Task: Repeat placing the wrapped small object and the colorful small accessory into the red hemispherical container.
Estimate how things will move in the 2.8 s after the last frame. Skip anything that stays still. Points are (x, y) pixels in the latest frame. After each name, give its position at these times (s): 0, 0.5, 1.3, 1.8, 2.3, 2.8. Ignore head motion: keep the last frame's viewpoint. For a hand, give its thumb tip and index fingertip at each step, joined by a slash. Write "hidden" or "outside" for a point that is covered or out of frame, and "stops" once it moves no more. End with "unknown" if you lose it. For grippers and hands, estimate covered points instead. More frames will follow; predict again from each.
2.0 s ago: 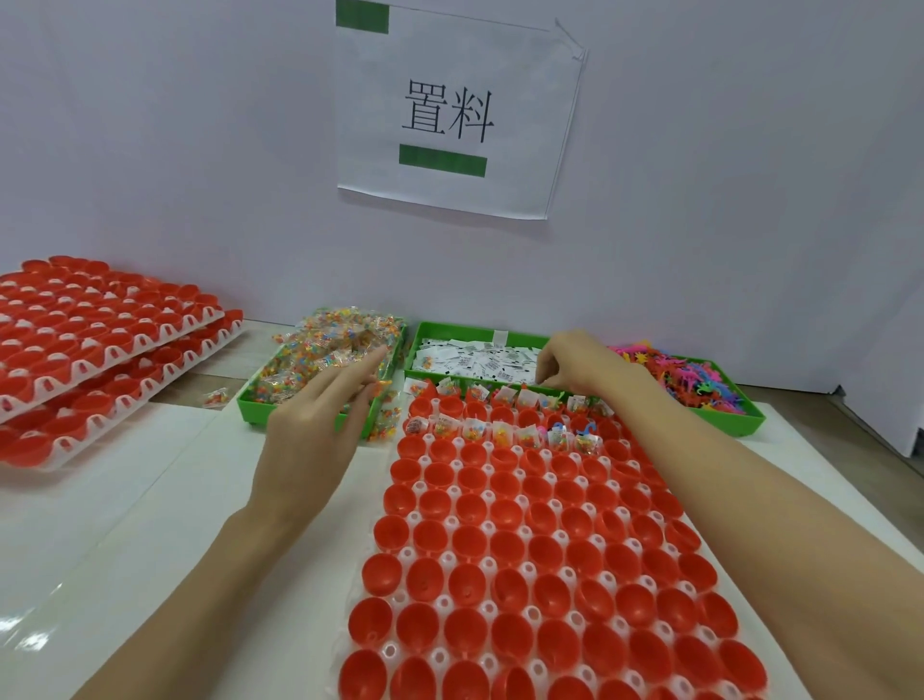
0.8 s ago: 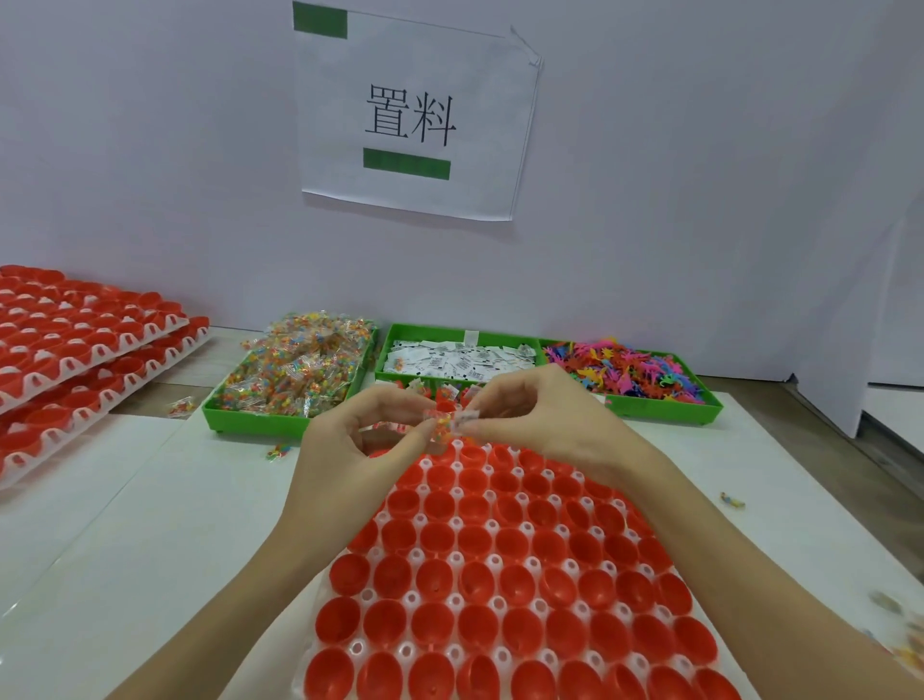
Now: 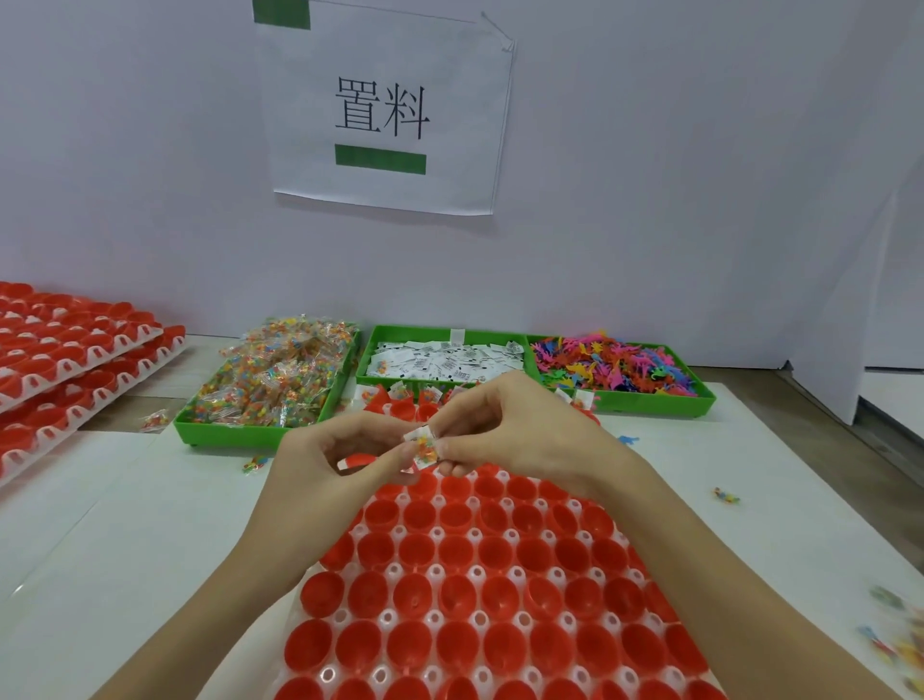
clear packet of colorful candy: (424, 450) (411, 436) (403, 437) (404, 439) (421, 452) (514, 452)
small white paper slip: (419, 434) (403, 427) (398, 428) (399, 429) (417, 440) (510, 441)
small blue plastic toy: hidden hidden hidden (594, 353) (588, 384) (550, 430)
left hand: (417, 448)/(417, 433) (401, 442)/(403, 435) (395, 439)/(397, 436) (397, 441)/(400, 438) (412, 455)/(411, 447) (506, 446)/(503, 444)
right hand: (438, 445)/(425, 438) (612, 353)/(607, 358) (577, 376)/(581, 377) (603, 355)/(600, 349) (589, 393)/(589, 383) (557, 432)/(557, 424)

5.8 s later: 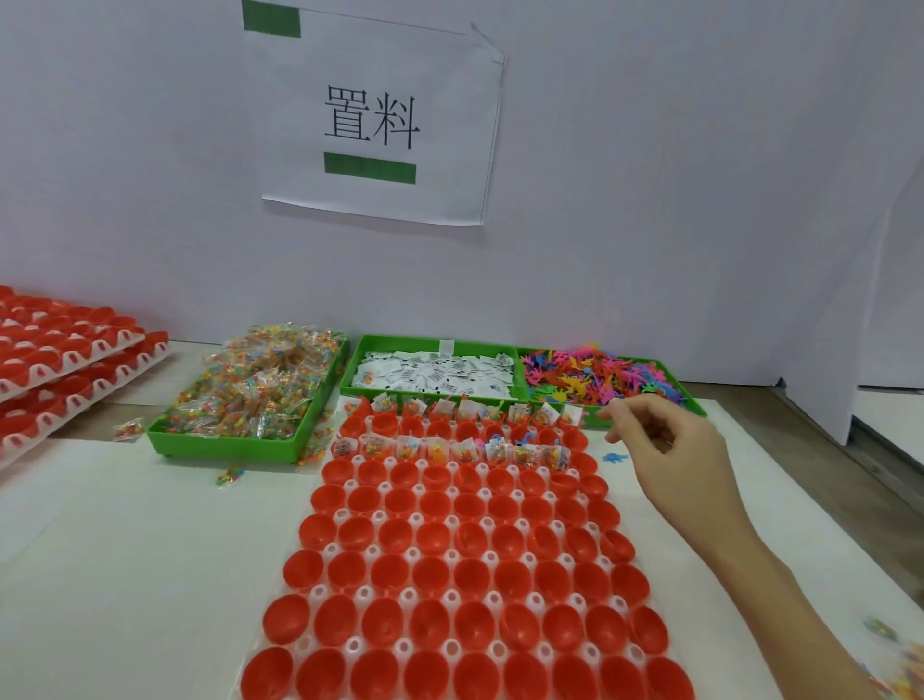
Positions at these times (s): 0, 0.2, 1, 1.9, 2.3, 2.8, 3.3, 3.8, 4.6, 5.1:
clear packet of colorful candy: hidden hidden hidden hidden (311, 358) (395, 381) (440, 390) (434, 383) (438, 403) (447, 424)
small white paper slip: hidden hidden hidden hidden hidden (499, 361) (463, 371) (446, 379) (436, 397) (447, 416)
right hand: (615, 403)/(601, 418) (604, 389)/(591, 405) (501, 362)/(503, 367) (477, 391)/(482, 388) (492, 373)/(483, 372) (521, 352)/(514, 336) (483, 363)/(471, 339) (455, 393)/(444, 364) (557, 398)/(557, 392) (555, 394)/(559, 391)

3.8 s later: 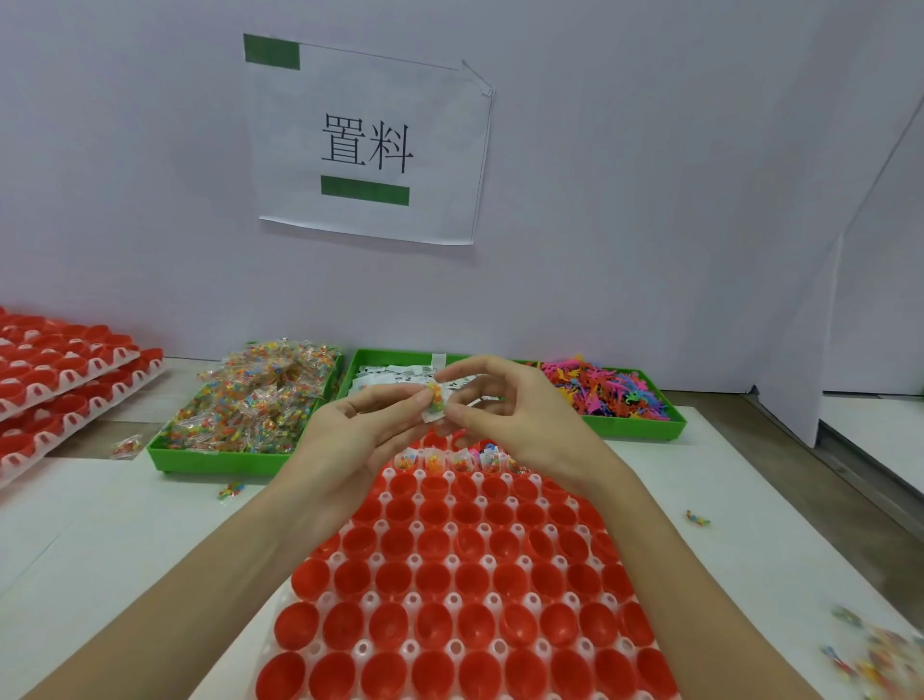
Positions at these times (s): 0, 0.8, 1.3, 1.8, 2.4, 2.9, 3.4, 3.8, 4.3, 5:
clear packet of colorful candy: (435, 397) (440, 415) (451, 434) (451, 432) (496, 475) (548, 425) (574, 454) (570, 467) stops
small white paper slip: (445, 393) (436, 410) (447, 428) (446, 426) (492, 469) (555, 418) (581, 449) (577, 465) hidden hidden
small yellow plastic toy: hidden hidden hidden (546, 374) (503, 475) (556, 429) (581, 459) hidden hidden hidden
left hand: (427, 400)/(430, 391) (432, 420)/(429, 398) (446, 435)/(444, 410) (448, 436)/(443, 412) (492, 477)/(486, 456) (548, 425)/(548, 406) (579, 455)/(577, 444) (567, 452)/(576, 456) (573, 444)/(577, 444) (353, 401)/(353, 390)
right hand: (453, 406)/(442, 378) (546, 408)/(546, 402) (544, 405)/(548, 402) (549, 380)/(551, 380) (511, 473)/(505, 470) (564, 432)/(561, 423) (586, 461)/(586, 448) (575, 465)/(579, 463) (574, 462)/(575, 460) (610, 436)/(599, 440)

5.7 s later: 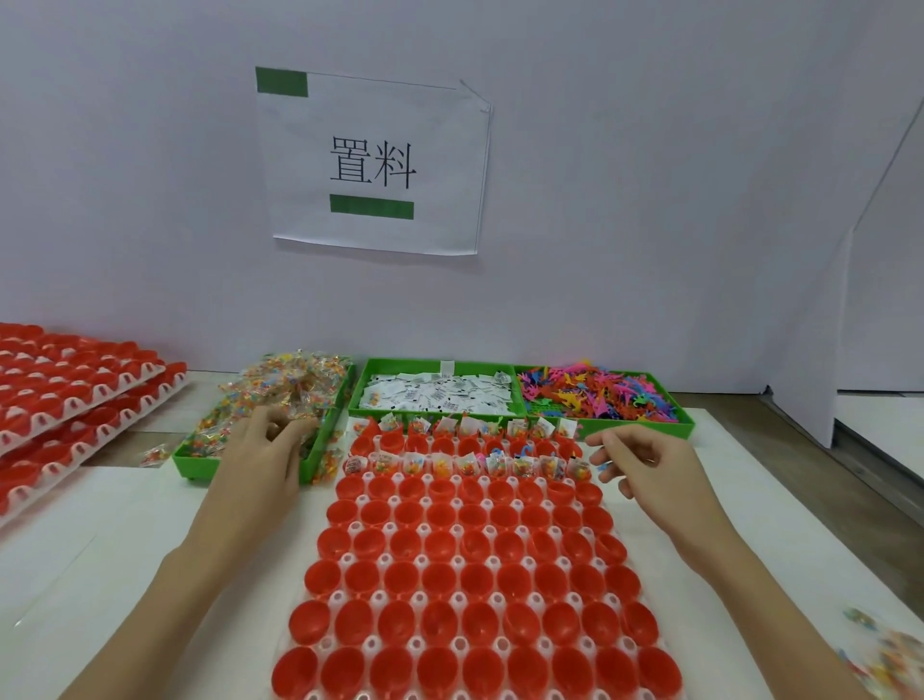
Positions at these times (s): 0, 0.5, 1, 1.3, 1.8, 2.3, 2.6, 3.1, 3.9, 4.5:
clear packet of colorful candy: hidden hidden hidden (298, 427) (311, 414) (326, 424) (334, 425) (336, 428) (341, 430) (396, 449)
small white paper slip: hidden hidden hidden hidden hidden hidden hidden (471, 388) (490, 385) (476, 406)
left hand: (283, 452)/(303, 431) (304, 442)/(308, 446) (297, 438)/(288, 419) (296, 430)/(289, 433) (308, 420)/(315, 401) (316, 428)/(325, 412) (323, 433)/(332, 420) (327, 435)/(336, 423) (338, 436)/(340, 421) (393, 458)/(386, 441)
right hand: (610, 436)/(590, 440) (556, 422)/(540, 428) (485, 403)/(484, 402) (489, 410)/(489, 410) (484, 411)/(483, 412) (468, 412)/(478, 409) (461, 408)/(492, 412) (479, 400)/(488, 405) (494, 379)/(494, 381) (481, 417)/(478, 407)

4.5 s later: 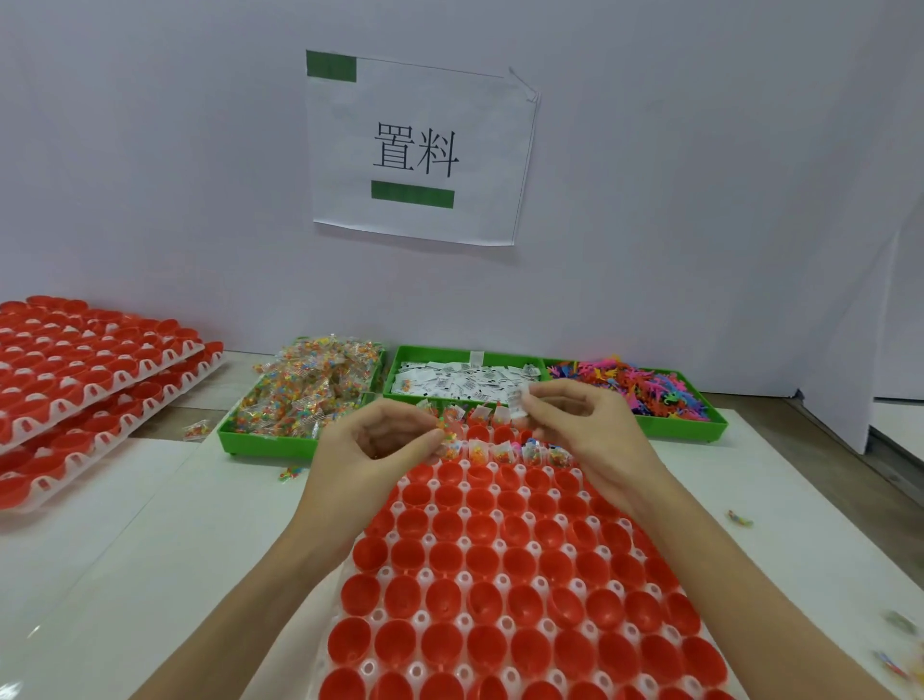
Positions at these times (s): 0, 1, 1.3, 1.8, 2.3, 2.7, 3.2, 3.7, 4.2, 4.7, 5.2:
clear packet of colorful candy: (445, 432) (474, 460) (459, 455) (451, 451) (451, 450) (439, 439) (423, 441) (420, 437) (416, 436) (411, 437) (390, 432)
small white paper slip: (520, 394) (467, 452) (454, 449) (446, 442) (445, 442) (433, 432) (418, 437) (414, 433) (413, 431) (406, 430) (387, 424)
small green plastic toy: hidden hidden hidden hidden (595, 363) (509, 391) (430, 422) (571, 375) hidden hidden hidden
small orange plastic toy: hidden hidden hidden hidden hidden hidden hidden hidden hidden (597, 377) (439, 400)
left hand: (441, 441)/(435, 424) (469, 467)/(468, 452) (459, 463)/(458, 450) (447, 456)/(450, 444) (449, 457)/(450, 443) (439, 451)/(437, 424) (424, 450)/(420, 436) (415, 448)/(411, 435) (412, 446)/(410, 433) (406, 443)/(402, 430) (386, 438)/(385, 424)
right hand: (525, 405)/(521, 395) (553, 398)/(543, 403) (599, 385)/(587, 388) (579, 397)/(582, 393) (599, 366)/(599, 367) (512, 391)/(510, 390) (437, 432)/(434, 431) (581, 372)/(577, 374) (593, 393)/(613, 399) (596, 381)/(603, 387) (445, 407)/(442, 396)

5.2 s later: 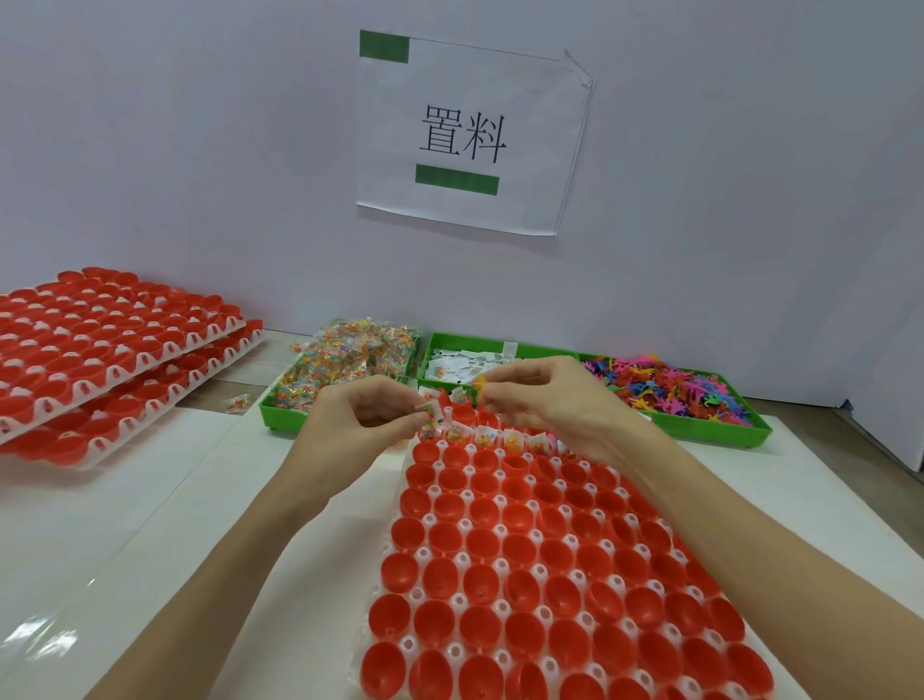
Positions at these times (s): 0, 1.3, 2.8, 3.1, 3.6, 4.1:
clear packet of colorful candy: (430, 416) (421, 452) (425, 470) stops
small white paper slip: (429, 407) (426, 440) (424, 476) hidden hidden hidden
small orange plastic toy: (478, 387) (422, 434) (430, 464) stops
left hand: (427, 421)/(427, 407) (414, 452)/(416, 438) (413, 467)/(422, 466) (376, 413)/(390, 402) (347, 421)/(357, 420) (349, 415)/(360, 404)
right hand: (486, 394)/(482, 383) (429, 446)/(428, 438) (445, 433)/(436, 439) (583, 406)/(558, 412) (671, 428)/(645, 428) (688, 431)/(662, 428)

